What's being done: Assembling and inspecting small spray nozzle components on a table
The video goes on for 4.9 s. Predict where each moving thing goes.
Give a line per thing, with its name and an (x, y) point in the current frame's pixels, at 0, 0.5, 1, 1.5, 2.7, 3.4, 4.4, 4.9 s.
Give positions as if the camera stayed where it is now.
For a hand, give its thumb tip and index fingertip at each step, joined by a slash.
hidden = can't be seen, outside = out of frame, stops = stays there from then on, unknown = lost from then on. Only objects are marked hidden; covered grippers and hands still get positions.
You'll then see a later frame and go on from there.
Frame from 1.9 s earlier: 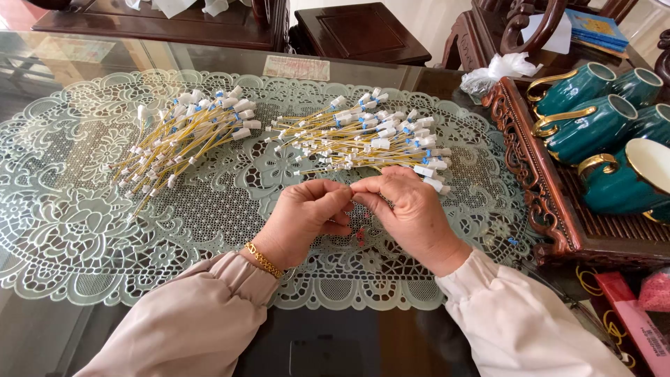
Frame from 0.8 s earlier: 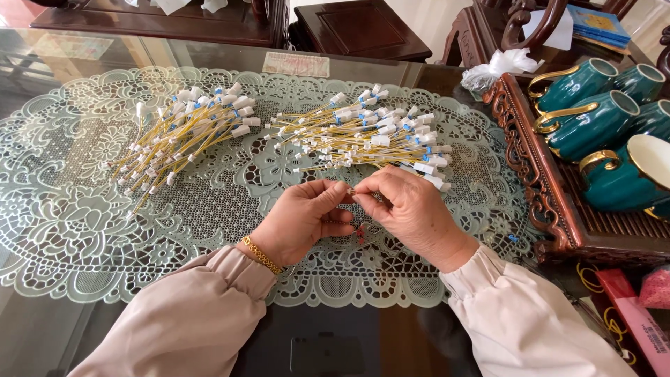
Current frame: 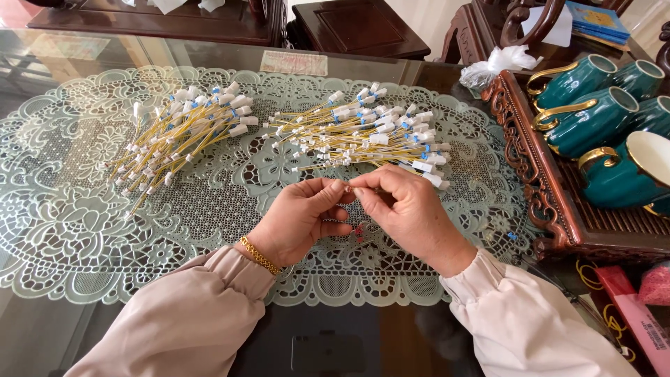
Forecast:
yellow wire with white connectors: hidden hidden hidden hidden (363, 175) (358, 188) (348, 183) (345, 183)
left hand: (342, 179)/(350, 192) (341, 177)/(346, 187) (122, 116)/(129, 126) (247, 138)/(244, 122) (323, 172)/(329, 165) (332, 186)/(331, 180) (348, 186)/(350, 189) (343, 184)/(348, 184)
right hand: (361, 188)/(352, 187) (357, 183)/(347, 179) (378, 162)/(382, 154) (375, 136)/(375, 130) (418, 183)/(417, 174) (365, 211)/(364, 210) (354, 176)/(349, 183) (349, 179)/(345, 178)

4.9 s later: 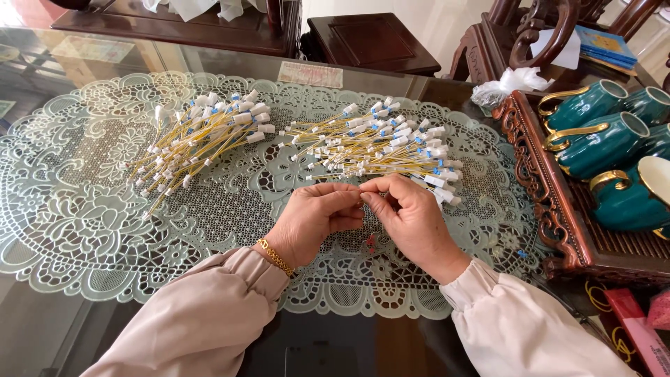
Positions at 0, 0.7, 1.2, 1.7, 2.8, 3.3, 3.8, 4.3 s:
yellow wire with white connectors: hidden hidden hidden hidden hidden hidden (380, 179) (365, 185)
left hand: (359, 193)/(363, 194) (361, 204)/(367, 200) (358, 199)/(361, 185) (364, 204)/(361, 187) (235, 123)/(227, 99) (201, 141)/(189, 117) (354, 181)/(358, 180) (340, 180)/(344, 182)
right hand: (366, 189)/(363, 188) (367, 195)/(364, 191) (375, 195)/(376, 191) (371, 204)/(368, 204) (402, 164)/(402, 156) (405, 165)/(406, 161) (400, 180)/(397, 181) (389, 196)/(388, 194)

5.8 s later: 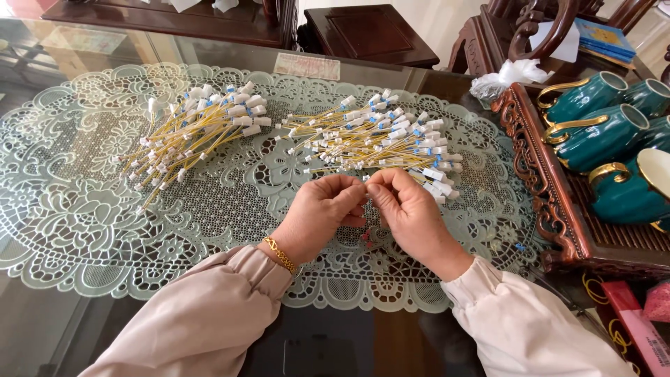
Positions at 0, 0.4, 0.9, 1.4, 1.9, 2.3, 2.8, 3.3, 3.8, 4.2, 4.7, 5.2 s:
yellow wire with white connectors: hidden hidden hidden hidden hidden hidden hidden hidden (390, 190) (392, 252) stops
left hand: (361, 188)/(365, 191) (366, 191)/(370, 192) (362, 188)/(362, 180) (361, 190)/(363, 197) (361, 190)/(363, 198) (360, 191)/(362, 199) (363, 192)/(366, 200) (280, 118)/(281, 124) (165, 126)/(138, 98) (363, 175)/(362, 170) (335, 152)/(338, 155) (343, 161)/(341, 159)
right hand: (376, 186)/(369, 190) (371, 189)/(366, 186) (370, 191)/(369, 189) (370, 194)/(369, 192) (371, 195)/(369, 192) (371, 195)/(366, 194) (376, 197)/(369, 196) (405, 142)/(405, 139) (401, 155)/(406, 155) (383, 173)/(384, 173) (381, 203)/(378, 198) (365, 225)/(365, 230)

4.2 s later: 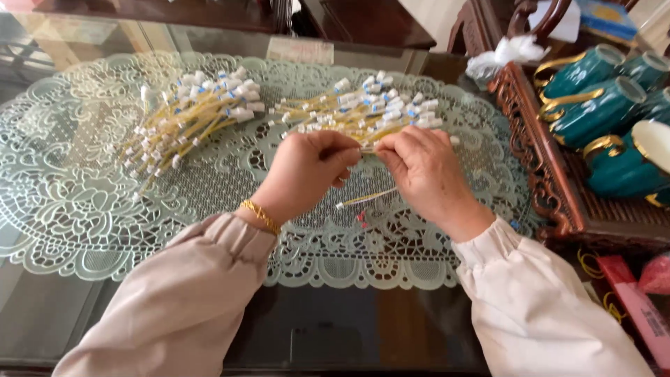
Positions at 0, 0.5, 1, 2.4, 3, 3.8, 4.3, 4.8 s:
yellow wire with white connectors: (368, 151) (360, 147) (361, 148) (366, 176) (401, 214) (405, 219) (399, 216) (361, 172)
left hand: (356, 154)/(355, 150) (328, 132)/(332, 136) (336, 141)/(335, 139) (364, 176)/(366, 178) (364, 178)/(366, 183) (366, 181)/(371, 187) (361, 175)/(364, 179) (355, 168)/(359, 167)
right hand: (376, 151)/(377, 152) (375, 182)/(373, 178) (360, 205)/(361, 211) (364, 175)/(366, 172) (364, 174)/(365, 173) (368, 181)/(365, 173) (368, 171)/(363, 169) (369, 171)/(368, 169)

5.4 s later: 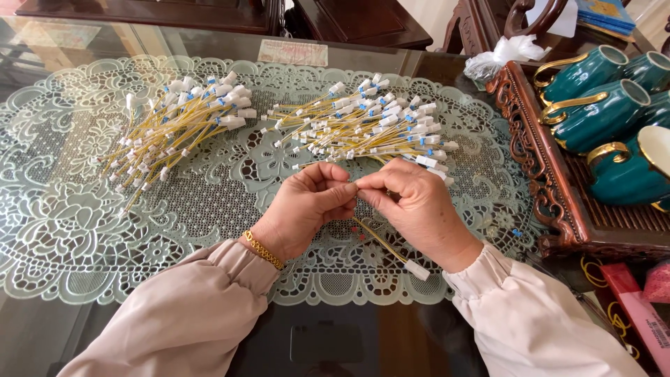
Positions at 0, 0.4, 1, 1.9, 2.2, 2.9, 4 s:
yellow wire with white connectors: (383, 243) (383, 243) (383, 243) (344, 215) (351, 201) hidden (350, 183)
left hand: (354, 186)/(348, 180) (354, 187)/(346, 179) (357, 190)/(349, 176) (142, 140)/(140, 133) (318, 185)/(318, 171) (336, 173)/(334, 173) (348, 189)/(351, 185)
right hand: (363, 189)/(358, 186) (362, 187)/(359, 186) (374, 193)/(368, 190) (350, 218)/(364, 226) (361, 197)/(368, 207) (356, 183)/(354, 185) (354, 177)/(359, 182)

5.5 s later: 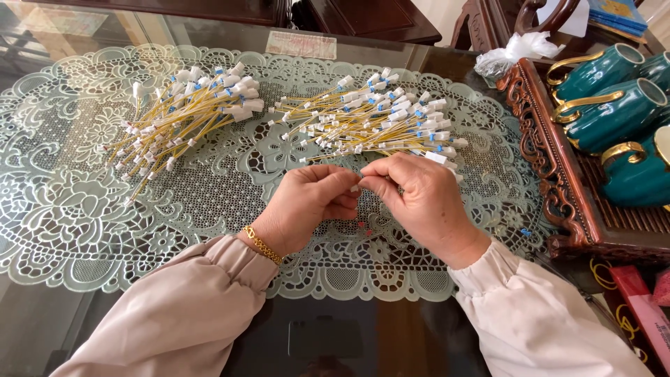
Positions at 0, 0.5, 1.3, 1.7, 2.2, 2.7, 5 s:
left hand: (354, 175)/(358, 183) (355, 175)/(358, 181) (353, 173)/(358, 176) (354, 180)/(358, 183) (356, 188)/(363, 186) (355, 180)/(354, 164) (212, 144)/(236, 119)
right hand: (367, 170)/(363, 176) (364, 173)/(358, 174) (366, 175)/(361, 176) (364, 175)/(356, 174) (367, 179)/(361, 178) (368, 179)/(366, 175) outside/(608, 362)

